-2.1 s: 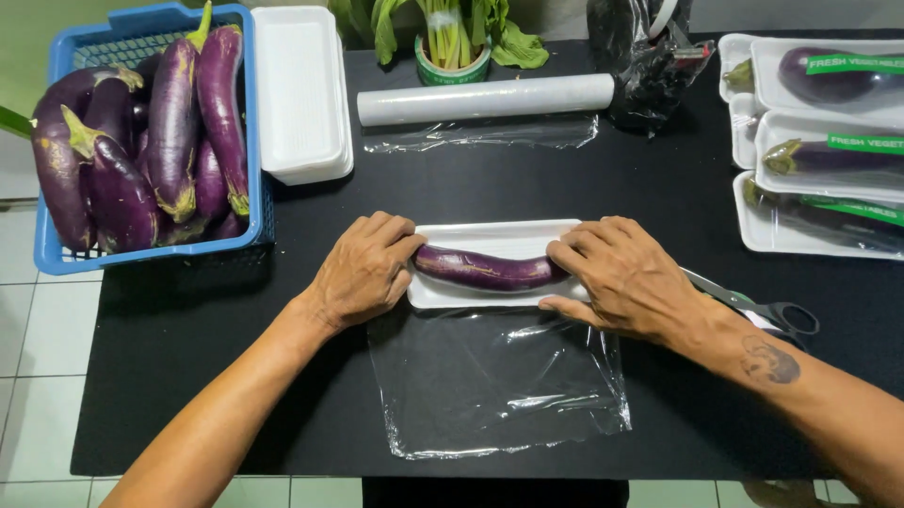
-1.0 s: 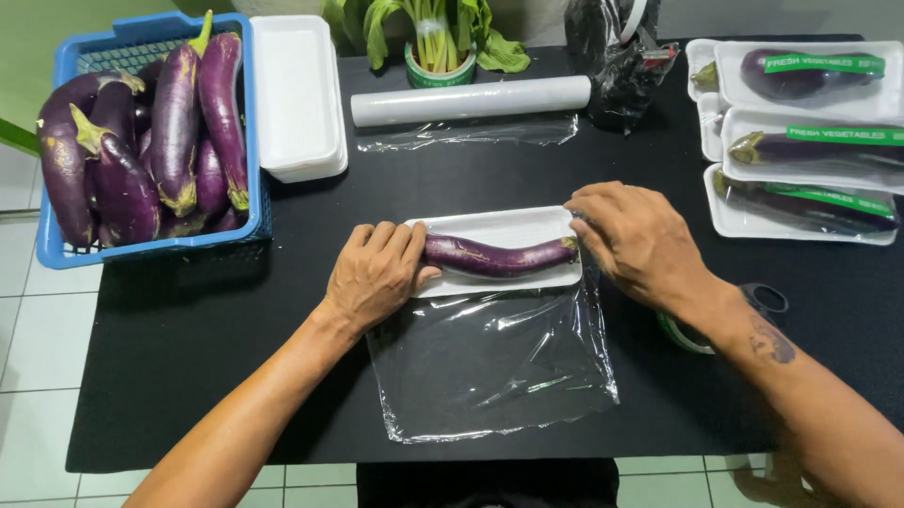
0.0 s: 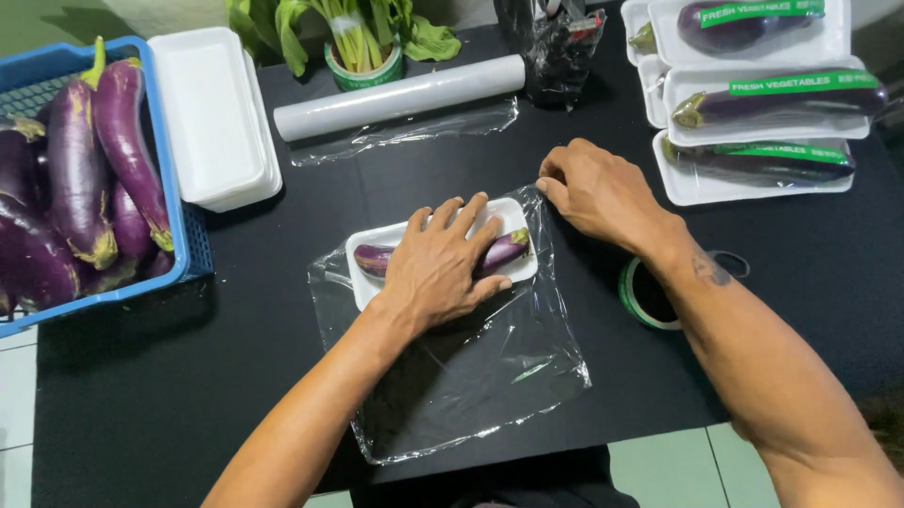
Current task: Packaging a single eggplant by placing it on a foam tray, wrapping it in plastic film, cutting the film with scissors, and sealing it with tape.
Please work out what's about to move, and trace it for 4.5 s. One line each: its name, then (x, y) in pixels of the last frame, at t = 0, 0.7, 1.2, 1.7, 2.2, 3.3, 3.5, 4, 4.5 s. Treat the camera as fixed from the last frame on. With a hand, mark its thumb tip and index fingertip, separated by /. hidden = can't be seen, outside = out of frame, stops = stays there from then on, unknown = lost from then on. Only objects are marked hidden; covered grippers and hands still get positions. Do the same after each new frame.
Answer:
left hand: (508, 283)/(495, 225) (537, 253)/(538, 207) (534, 299)/(537, 253) (563, 462)/(581, 400) (404, 474)/(397, 443) (371, 469)/(365, 457) (385, 471)/(369, 442) (363, 450)/(368, 452) (333, 319)/(338, 317)
right hand: (543, 181)/(549, 185) (587, 380)/(597, 409) (611, 349)/(601, 339) (555, 236)/(570, 258) (608, 405)/(608, 389) (604, 407)/(613, 406) (609, 405)/(588, 392) (586, 391)/(590, 381) (620, 316)/(611, 307)

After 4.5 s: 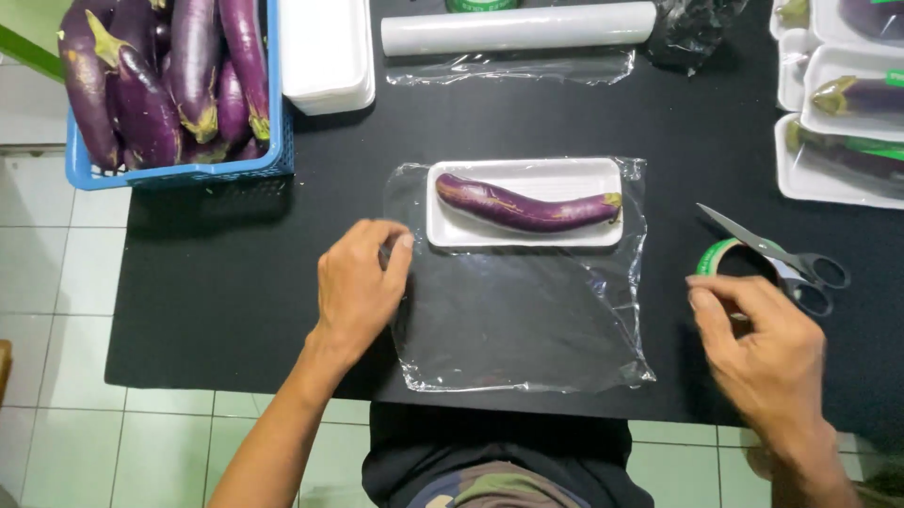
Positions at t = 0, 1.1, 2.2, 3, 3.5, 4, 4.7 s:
clear plastic film sheet: (520, 279) (517, 282) (520, 275) (515, 280) (523, 282) (526, 289) (522, 170)
left hand: (403, 240)/(407, 241) (429, 205)/(425, 217) (405, 244)/(386, 226) (404, 378)/(406, 380) (421, 383)/(414, 363) (406, 373)/(407, 374) (401, 130)/(405, 130)
right hand: (699, 295)/(690, 285) (630, 154)/(639, 178) (670, 174)/(673, 171) (646, 383)/(652, 375) (677, 388)/(664, 380) (678, 409)/(659, 372) (631, 96)/(633, 110)

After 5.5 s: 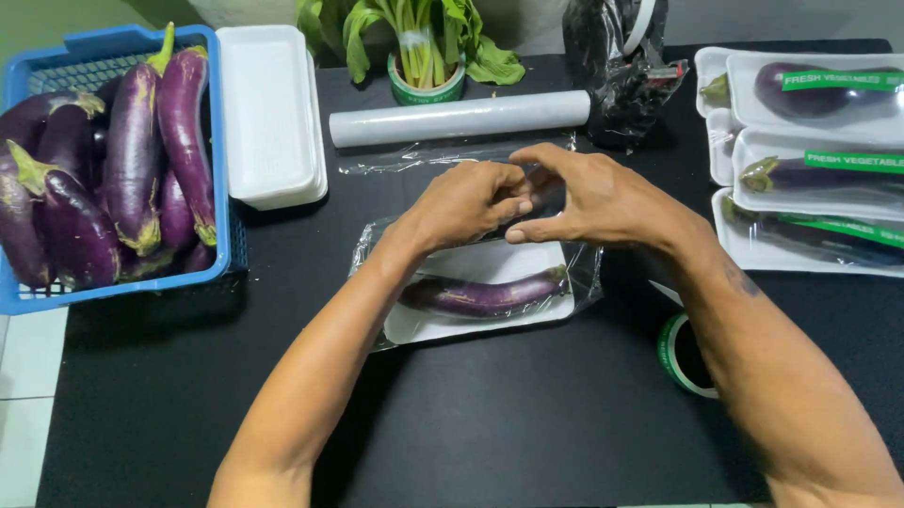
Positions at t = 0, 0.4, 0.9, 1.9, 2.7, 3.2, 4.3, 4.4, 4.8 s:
clear plastic film sheet: (480, 265) (476, 267) (476, 266) (478, 284) stops
left hand: (525, 205)/(521, 206) (437, 251)/(425, 237) (417, 234)/(406, 242) (417, 293)/(407, 301) (423, 294)/(412, 304) (421, 286)/(416, 290) (421, 277)/(406, 289) (421, 279)/(403, 290) (402, 273)/(395, 267)
right hand: (514, 239)/(514, 161) (502, 236)/(511, 238) (498, 223)/(512, 230) (541, 309)/(547, 299) (537, 302)/(547, 310) (533, 279)/(550, 299) (530, 280)/(563, 295) (531, 281)/(566, 288) (536, 280)/(557, 290)

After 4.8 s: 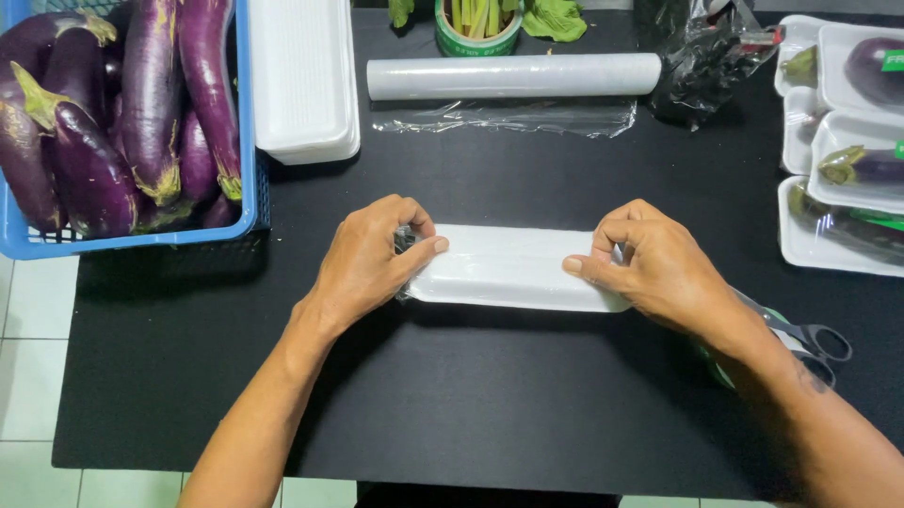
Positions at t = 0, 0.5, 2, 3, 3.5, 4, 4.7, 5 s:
white foam tray: (511, 267) (520, 272) (530, 317) (531, 317) (529, 341) (517, 331) (497, 300) (486, 284)
long purple eggplant: hidden hidden (533, 322) (531, 327) (543, 345) (523, 331) (503, 305) (494, 289)
clear plastic film sheet: (511, 267) (513, 271) (532, 311) (535, 316) (533, 334) (517, 334) (495, 307) (484, 294)
left hand: (436, 245)/(430, 238) (547, 317)/(563, 255) (532, 286)/(580, 233) (511, 265)/(579, 227) (535, 372)/(587, 279) (548, 350)/(563, 246) (476, 259)/(509, 195) (443, 210)/(458, 154)
right hand: (579, 263)/(600, 274) (575, 268)/(608, 272) (597, 252)/(614, 214) (583, 195)/(570, 191) (565, 191)/(580, 212) (529, 222)/(541, 243) (590, 145)/(532, 154) (524, 166)/(511, 213)

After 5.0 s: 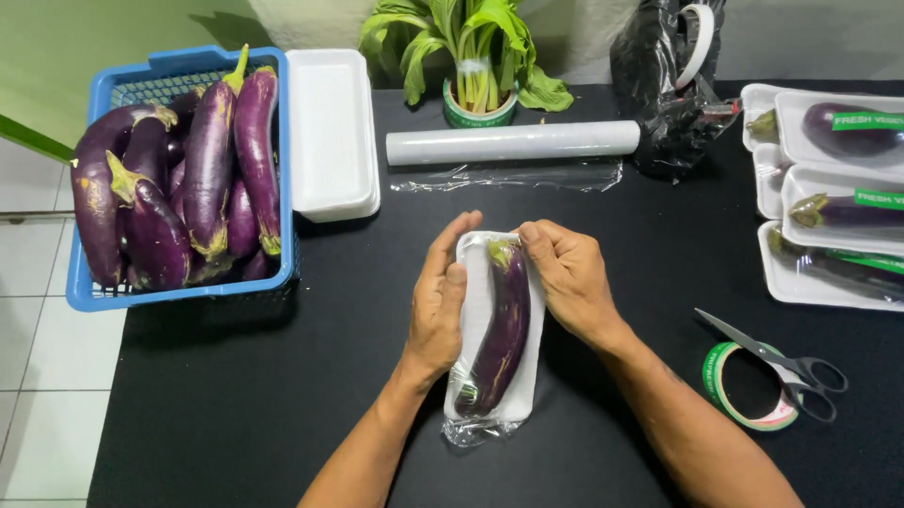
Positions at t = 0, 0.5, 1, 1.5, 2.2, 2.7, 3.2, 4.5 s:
white foam tray: (496, 327) (497, 337) (472, 367) (467, 391) (470, 389) (469, 389) (471, 387) (477, 406)
long purple eggplant: (503, 332) (504, 339) (473, 363) (477, 390) (484, 386) (485, 388) (482, 386) (516, 381)
clear plastic film sheet: (494, 336) (496, 344) (481, 369) (475, 389) (485, 386) (485, 389) (484, 382) (485, 400)
left hand: (456, 264)/(466, 214) (463, 260)/(479, 253) (418, 344)/(421, 338) (514, 441)/(475, 339) (509, 429)/(479, 341) (512, 428)/(477, 341) (518, 424)/(473, 341) (550, 406)/(513, 315)
right hand: (524, 221)/(515, 262) (535, 221)/(540, 273) (539, 248)/(532, 241) (545, 352)/(559, 371) (584, 347)/(590, 369) (557, 337)/(563, 350) (560, 319)/(571, 338) (545, 323)/(542, 335)

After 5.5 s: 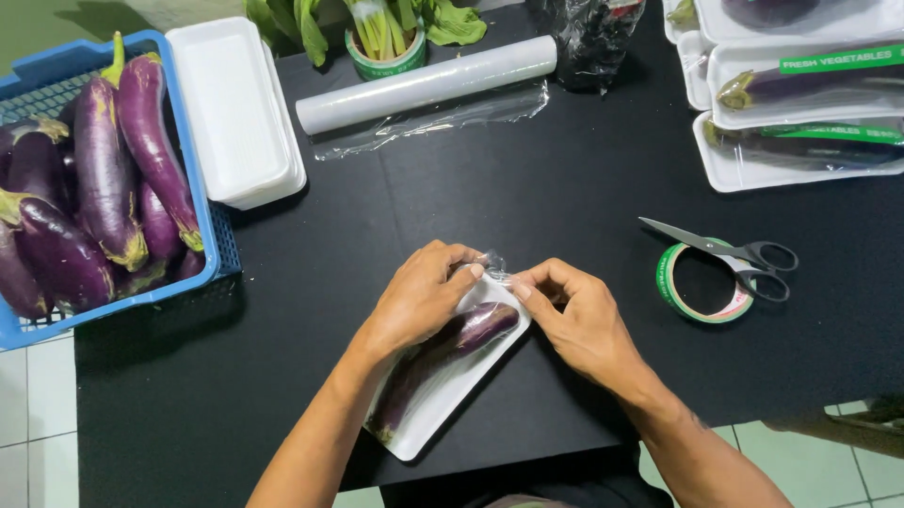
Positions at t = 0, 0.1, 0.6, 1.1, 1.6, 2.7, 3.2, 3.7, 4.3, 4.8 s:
white foam tray: (446, 364) (445, 366) (450, 367) (454, 366) (466, 356) (514, 329) (478, 267) (480, 258) stops
long purple eggplant: (441, 358) (441, 360) (445, 360) (452, 359) (501, 355) (502, 356) hidden hidden hidden hidden
clear plastic film sheet: (449, 357) (448, 359) (453, 358) (457, 359) (473, 356) (514, 340) (478, 267) (480, 258) stops
piece of clear tape: hidden hidden hidden hidden hidden hidden hidden hidden (623, 17) (486, 210)
left hand: (477, 270)/(480, 265) (483, 268)/(488, 271) (480, 262)/(485, 244) (482, 262)/(482, 289) (536, 388)/(514, 273) (558, 386)/(447, 207) (412, 264)/(407, 208) (408, 247)/(422, 210) (404, 243)/(420, 211) (418, 259)/(432, 214)
right hand: (516, 284)/(517, 292) (507, 282)/(511, 288) (494, 259)/(504, 284) (501, 253)/(506, 280) (508, 275)/(504, 304) (489, 274)/(426, 289) (405, 242)/(450, 235) outside/(604, 1) (624, 27)/(626, 44) (486, 206)/(489, 220)

